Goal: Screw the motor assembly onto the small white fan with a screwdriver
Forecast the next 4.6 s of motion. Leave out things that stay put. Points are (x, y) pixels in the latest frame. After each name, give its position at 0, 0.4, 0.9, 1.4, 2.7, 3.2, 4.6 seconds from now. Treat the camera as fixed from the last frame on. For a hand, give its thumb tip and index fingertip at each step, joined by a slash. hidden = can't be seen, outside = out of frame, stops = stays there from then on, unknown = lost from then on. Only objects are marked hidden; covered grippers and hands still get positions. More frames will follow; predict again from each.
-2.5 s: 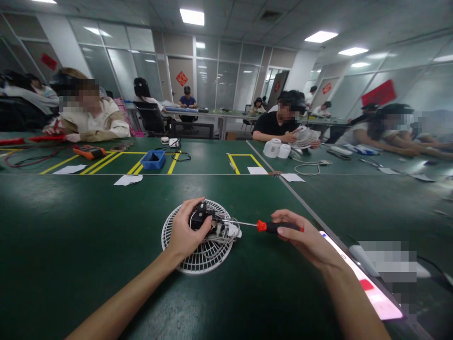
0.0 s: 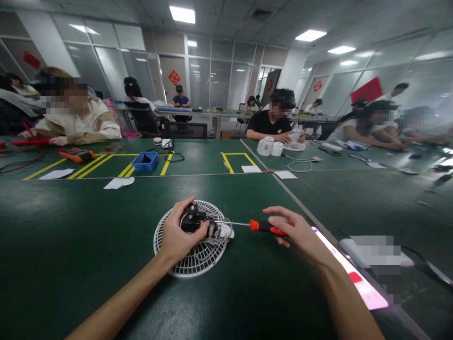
right hand: (266, 217)/(262, 213) (267, 211)/(256, 218) (264, 224)/(262, 220) (264, 221)/(262, 212) (266, 218)/(263, 211) (266, 214)/(266, 217) (268, 231)/(265, 213)

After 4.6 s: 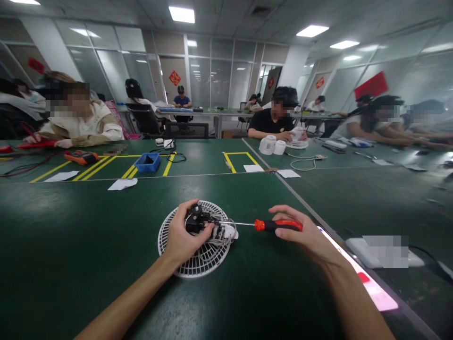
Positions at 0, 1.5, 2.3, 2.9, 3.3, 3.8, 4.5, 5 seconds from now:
red and black screwdriver: (261, 225) (260, 225) (260, 224) (259, 226) (260, 224) (260, 225) (262, 221) (285, 229)
right hand: (272, 230)/(269, 212) (271, 229)/(270, 218) (270, 223)/(267, 213) (269, 215)/(263, 213) (273, 227)/(269, 206) (272, 232)/(269, 208) (274, 218)/(272, 208) (289, 200)/(292, 195)

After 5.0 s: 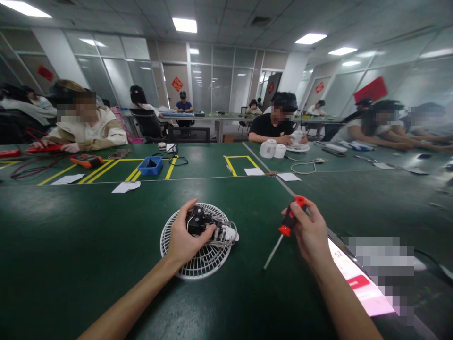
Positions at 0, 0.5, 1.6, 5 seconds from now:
red and black screwdriver: (285, 231) (260, 233) (272, 252) (270, 244)
right hand: (287, 203)/(291, 198) (253, 231)/(251, 215) (248, 229)/(241, 225) (233, 247)/(227, 251)

